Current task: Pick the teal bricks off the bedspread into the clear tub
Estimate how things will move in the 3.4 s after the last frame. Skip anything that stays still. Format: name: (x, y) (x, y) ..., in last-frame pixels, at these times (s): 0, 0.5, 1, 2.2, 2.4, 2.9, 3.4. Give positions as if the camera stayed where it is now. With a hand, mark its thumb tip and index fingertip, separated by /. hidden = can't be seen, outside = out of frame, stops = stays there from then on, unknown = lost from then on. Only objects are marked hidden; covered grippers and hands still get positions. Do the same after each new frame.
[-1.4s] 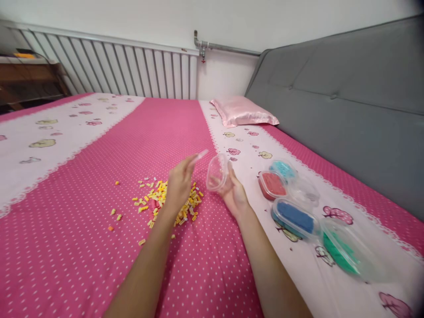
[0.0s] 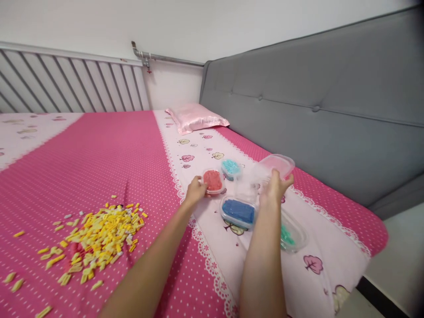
clear tub of yellow bricks: (276, 170) (247, 173) (238, 173) stops
clear tub of red bricks: (213, 182) (183, 196) (178, 194) (113, 226) (133, 207) (158, 207) (163, 212)
clear plastic lid: (278, 163) (248, 167) (238, 168) stops
clear plastic lid: (213, 179) (184, 193) (179, 192) (91, 228) (100, 223) (162, 204) (167, 208)
left hand: (210, 180)/(207, 179) (175, 190)/(175, 190) (171, 189)/(175, 191) (63, 199)/(65, 205) (74, 194)/(77, 199) (148, 188)/(145, 183) (162, 190)/(160, 184)
right hand: (267, 166)/(273, 166) (256, 165)/(267, 164) (189, 171)/(183, 170) (93, 221)/(113, 194) (115, 199)/(135, 179) (163, 178)/(155, 185) (192, 169)/(197, 164)

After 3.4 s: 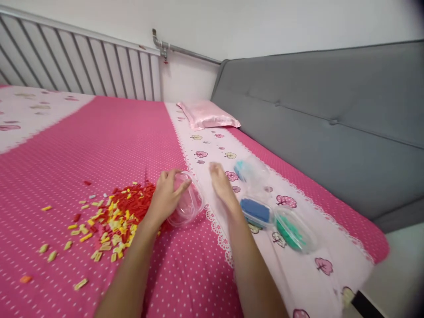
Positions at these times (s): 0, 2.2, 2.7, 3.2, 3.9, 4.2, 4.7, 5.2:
clear tub of red bricks: (185, 201) outside stops
clear tub of blue bricks: (256, 212) (256, 212) (245, 208) (132, 183) (123, 189) (124, 193) (114, 194) (59, 180)
clear plastic lid: (185, 198) outside stops
clear plastic lid: (256, 209) (256, 209) (246, 205) (143, 178) (135, 187) (136, 192) (160, 176) (157, 163)
left hand: (189, 178)/(183, 173) outside unknown

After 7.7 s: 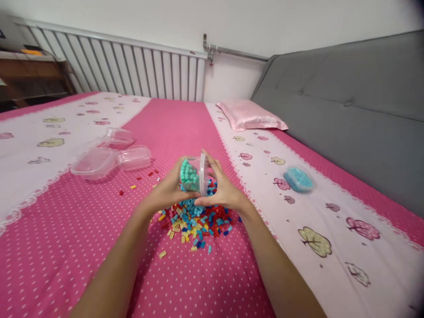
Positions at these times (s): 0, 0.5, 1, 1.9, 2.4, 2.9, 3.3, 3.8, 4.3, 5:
clear tub of green bricks: (193, 174) (187, 180) (172, 162) (173, 178) (125, 181) (50, 186) stops
clear tub of light blue bricks: (299, 179) (299, 179) (299, 179) (299, 179) (296, 175) (267, 161) (208, 185) (204, 181) (213, 175) (206, 187)
clear plastic lid: (203, 174) (227, 163) (210, 162) (175, 176) (126, 179) (48, 182) stops
clear plastic lid: (301, 177) (301, 177) (301, 177) (301, 177) (297, 172) (268, 157) (207, 183) (175, 169) (157, 167) (206, 184)
left hand: (202, 194)/(198, 159) (179, 188)/(189, 160) (191, 184)/(180, 152) (170, 172)/(170, 157) unknown
right hand: (192, 204)/(199, 151) (215, 187)/(227, 141) (207, 181)/(212, 142) (184, 205)/(185, 162) (294, 175)/(306, 174) (263, 164)/(271, 157) (199, 199)/(208, 169) (216, 190)/(203, 175) (227, 187)/(211, 184) (205, 199)/(206, 173)

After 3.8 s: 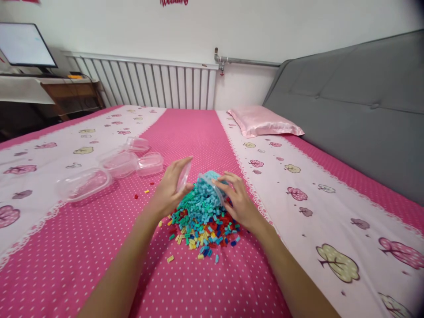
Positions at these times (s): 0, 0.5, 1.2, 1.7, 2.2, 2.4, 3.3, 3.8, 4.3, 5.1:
clear tub of light blue bricks: (212, 187) (220, 182) (213, 194) (210, 197) (79, 214) (70, 220) stops
clear plastic lid: (184, 176) (169, 173) (213, 191) (209, 194) (77, 209) (69, 215) stops
pile of small colourful bricks: (202, 217) (202, 217) (202, 217) (202, 217) (202, 217) (202, 217) (202, 238) (202, 229) (206, 228) (200, 226)
left hand: (195, 185)/(192, 159) (179, 173)/(172, 159) (229, 225)/(224, 171) (202, 211)/(217, 173) (92, 222)/(87, 183) (137, 213)/(128, 185) (191, 221)/(191, 208) (207, 257)/(200, 221) (196, 204)/(191, 196) (180, 173)/(177, 168)
right hand: (225, 197)/(211, 182) (235, 194)/(218, 191) (213, 205)/(214, 179) (209, 214)/(204, 183) (236, 189)/(238, 182) (228, 191)/(229, 184) (211, 213)/(209, 200) (211, 231)/(214, 207) (211, 198)/(213, 191) (244, 189)/(245, 184)

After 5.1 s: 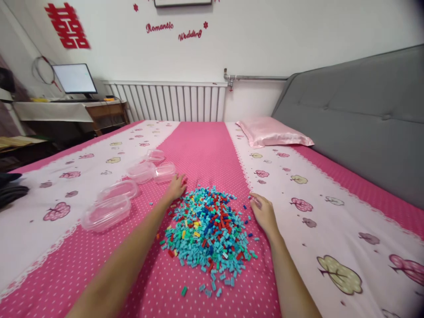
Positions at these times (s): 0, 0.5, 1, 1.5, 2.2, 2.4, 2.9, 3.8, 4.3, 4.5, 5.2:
clear tub of light blue bricks: (107, 214) (107, 214) (107, 214) (107, 214) (107, 214) (107, 214) (107, 214) (107, 214) (107, 214) (107, 214) (113, 249)
pile of small colourful bricks: (207, 230) (206, 232) (209, 234) (211, 234) (199, 236) (200, 244) (205, 236) (205, 243) stops
left hand: (190, 181)/(188, 176) (196, 186)/(196, 185) (211, 185)/(211, 183) (174, 201)/(173, 195) (184, 203)/(185, 200) (170, 214)/(178, 211) (200, 233)/(190, 213) (100, 231)/(93, 224) (92, 192)/(87, 187) (147, 179)/(144, 174) (117, 259)/(116, 255)
right hand: (247, 197)/(249, 192) (220, 204)/(219, 196) (232, 199)/(232, 193) (229, 199)/(229, 192) (184, 192)/(184, 188) (181, 203)/(182, 198) (213, 270)/(223, 232) (231, 247)/(239, 235) (238, 255)/(237, 239) (241, 261)/(240, 244) (243, 252)/(251, 241)

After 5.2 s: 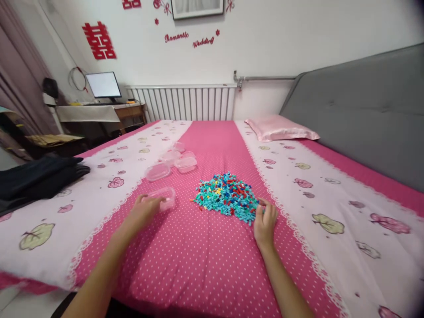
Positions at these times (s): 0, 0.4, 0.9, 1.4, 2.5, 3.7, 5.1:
clear tub of light blue bricks: (162, 200) (155, 209) stops
left hand: (166, 205)/(163, 204) (169, 166)/(184, 201) (184, 133)/(197, 180) (207, 146)/(211, 172) (215, 142)/(206, 177) (220, 145)/(223, 172) (205, 200)/(207, 202)
right hand: (254, 203)/(259, 197) (313, 182)/(280, 210) (368, 162)/(320, 210) (264, 148)/(266, 178) (284, 168)/(276, 198) (257, 159)/(253, 181) (225, 185)/(222, 186)

